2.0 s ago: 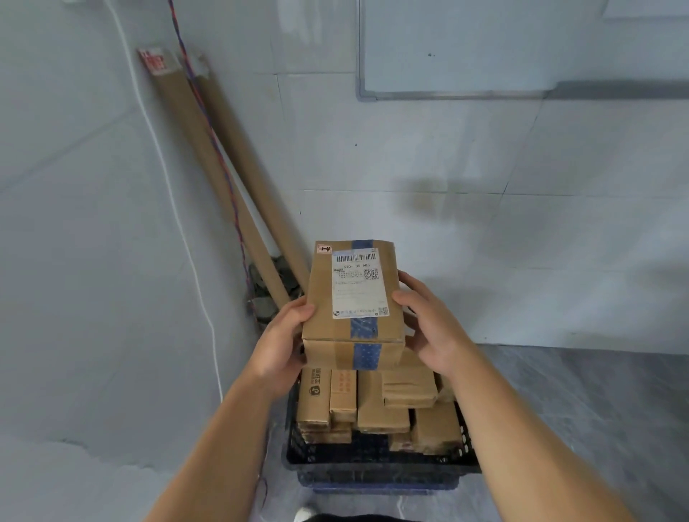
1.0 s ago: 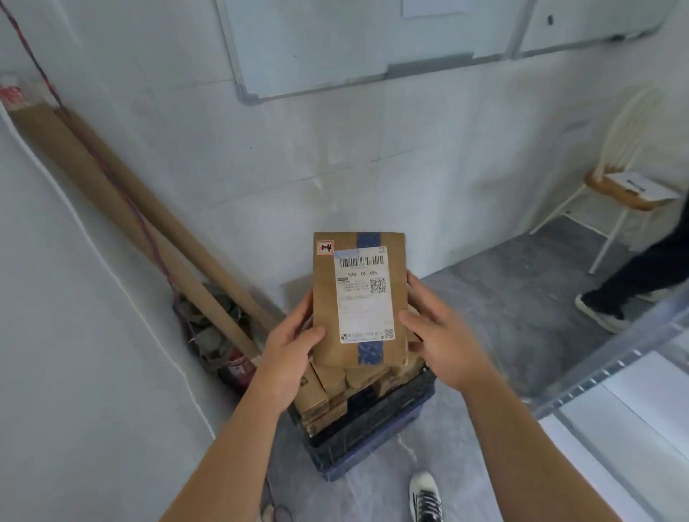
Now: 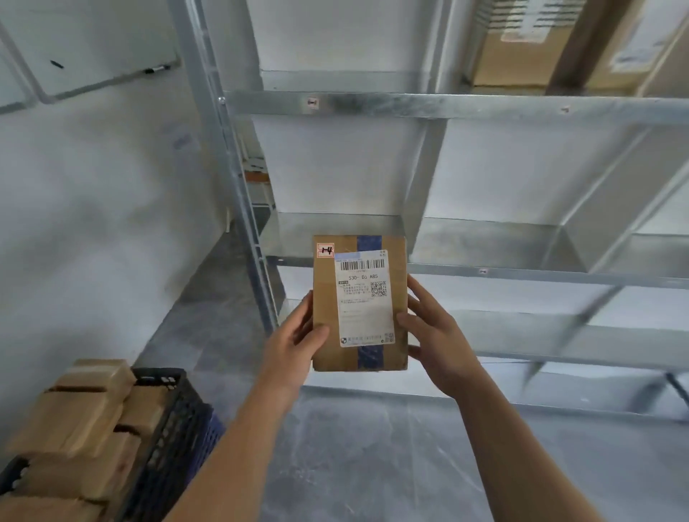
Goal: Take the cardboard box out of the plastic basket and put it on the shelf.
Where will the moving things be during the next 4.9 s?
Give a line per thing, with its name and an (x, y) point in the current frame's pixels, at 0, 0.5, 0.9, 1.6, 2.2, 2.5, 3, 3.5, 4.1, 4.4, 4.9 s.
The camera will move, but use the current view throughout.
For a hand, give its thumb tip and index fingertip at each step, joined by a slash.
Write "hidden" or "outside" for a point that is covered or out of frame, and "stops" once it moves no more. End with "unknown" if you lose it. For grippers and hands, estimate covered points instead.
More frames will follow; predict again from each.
cardboard box with blue tape: (360, 303) (653, 322) outside outside outside outside outside outside outside outside outside
left hand: (329, 325)/(318, 290) (606, 323)/(605, 291) outside outside outside outside outside outside outside outside outside
right hand: (401, 309)/(398, 272) outside outside outside outside outside outside outside outside outside outside

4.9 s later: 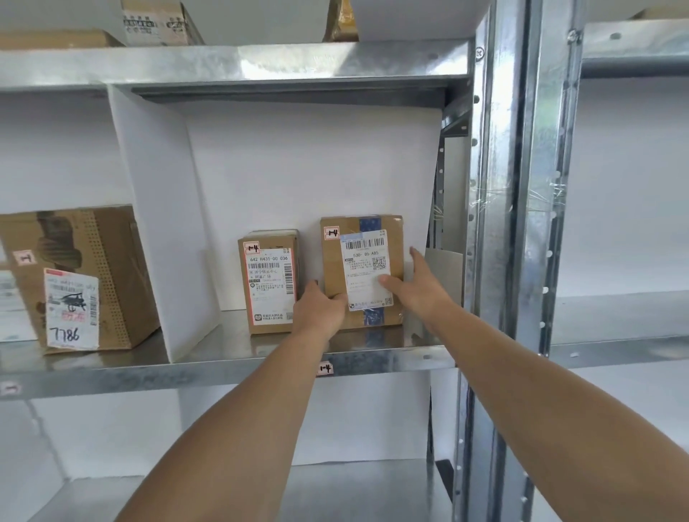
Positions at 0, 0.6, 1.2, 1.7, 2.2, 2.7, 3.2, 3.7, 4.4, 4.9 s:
cardboard box with blue tape: (363, 271) (369, 284) stops
left hand: (343, 291)/(320, 279) (283, 314)/(259, 267) outside unknown
right hand: (379, 275)/(410, 246) (313, 305)/(322, 253) outside unknown

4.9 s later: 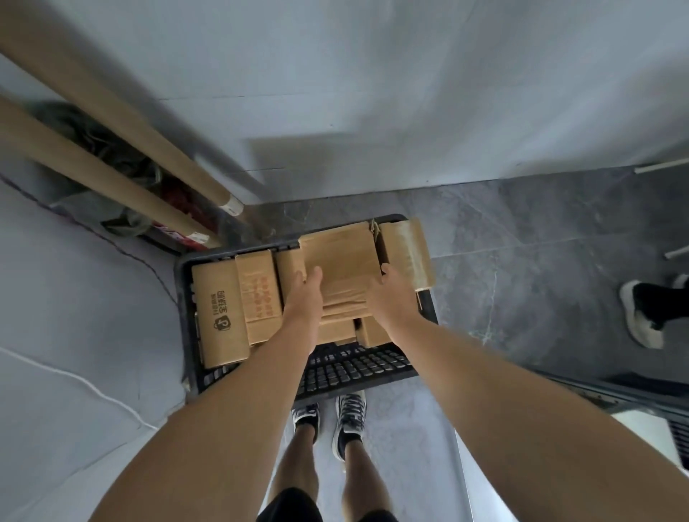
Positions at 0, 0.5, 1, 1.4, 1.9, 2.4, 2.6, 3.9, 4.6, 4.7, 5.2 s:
worn cardboard box marked 7786: (341, 269) (340, 273) (353, 256) (369, 320) (421, 411) (623, 507) outside hidden hidden hidden hidden
left hand: (316, 266)/(302, 268) (282, 252)/(308, 265) (252, 247)/(295, 263) (261, 305)/(296, 331) (358, 471)/(368, 406) outside/(589, 486) outside unknown
right hand: (375, 279)/(379, 266) (406, 250)/(382, 271) (453, 266)/(407, 294) (468, 310)/(397, 317) (520, 454)/(484, 420) outside outside unknown

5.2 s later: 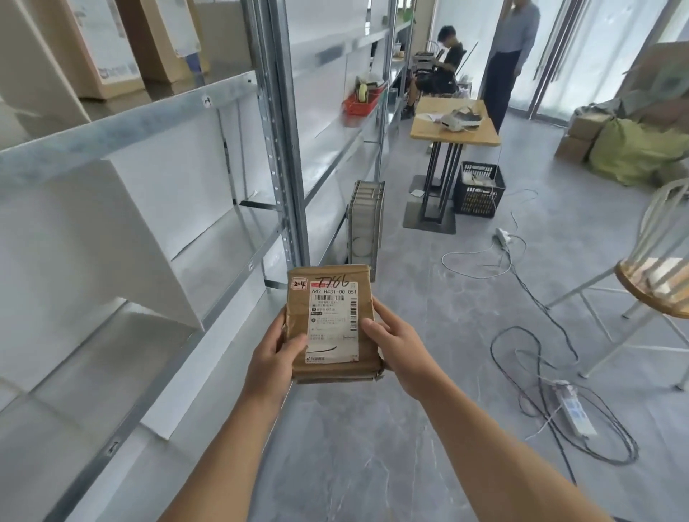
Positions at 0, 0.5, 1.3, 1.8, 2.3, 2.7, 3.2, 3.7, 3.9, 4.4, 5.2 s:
worn cardboard box marked 7786: (333, 323) (302, 263) (202, 270) (189, 291) (177, 292) (168, 290) (166, 287) (154, 284) stops
left hand: (304, 335)/(304, 303) (282, 261)/(272, 237) (207, 248)/(178, 239) (214, 271)/(205, 265) (198, 269)/(186, 265) (182, 270)/(169, 267) (182, 271)/(166, 264) (196, 257)/(158, 252) (205, 249)/(168, 245) (217, 271)/(181, 272) outside
right hand: (364, 321)/(359, 292) (322, 243)/(317, 223) (235, 234)/(213, 218) (233, 240)/(217, 232) (220, 241)/(208, 236) (208, 242)/(197, 237) (208, 242)/(194, 234) (221, 239)/(206, 220) (229, 237)/(216, 218) (235, 254)/(213, 238) outside

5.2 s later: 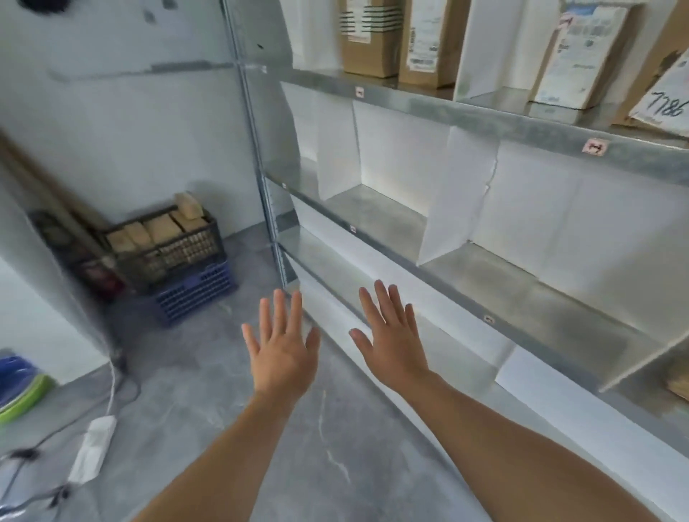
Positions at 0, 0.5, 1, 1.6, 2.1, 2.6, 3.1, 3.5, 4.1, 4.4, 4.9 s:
small cardboard box with clear tape: (188, 206) (188, 206) (188, 206) (188, 206) (188, 206) (188, 206) (188, 206) (190, 205) (177, 186) (166, 177) (152, 168)
left hand: (315, 322)/(291, 288) (216, 294)/(189, 268) (193, 246)/(165, 230) (154, 203)/(137, 193) (138, 180)/(125, 172) (158, 169)/(147, 168) (175, 184)/(170, 189) (178, 192)/(184, 196) (153, 166)/(167, 174) (142, 152)/(153, 169) (133, 145)/(141, 153)
right hand: (354, 327)/(364, 287) (252, 288)/(253, 254) (222, 240)/(220, 217) (177, 194)/(179, 182) (158, 177)/(161, 166) (170, 171)/(175, 169) (188, 184)/(193, 188) (190, 191)/(199, 194) (181, 165)/(184, 182) (168, 151)/(176, 172) (149, 143)/(156, 159)

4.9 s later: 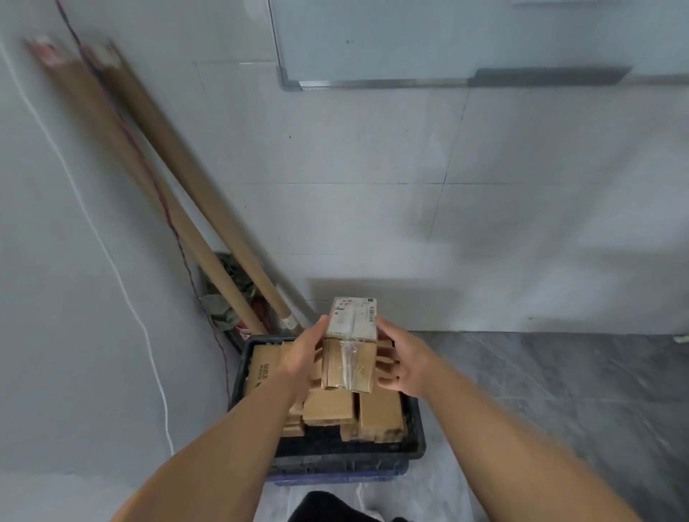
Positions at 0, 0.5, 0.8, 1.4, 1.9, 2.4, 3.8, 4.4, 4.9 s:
small cardboard box with clear tape: (351, 343) (329, 345) (319, 379) outside hidden hidden hidden hidden hidden
left hand: (329, 316)/(339, 329) (293, 345)/(301, 339) (264, 397)/(285, 362) outside unknown
right hand: (367, 318)/(366, 339) (331, 354)/(339, 338) (312, 408)/(333, 372) outside unknown

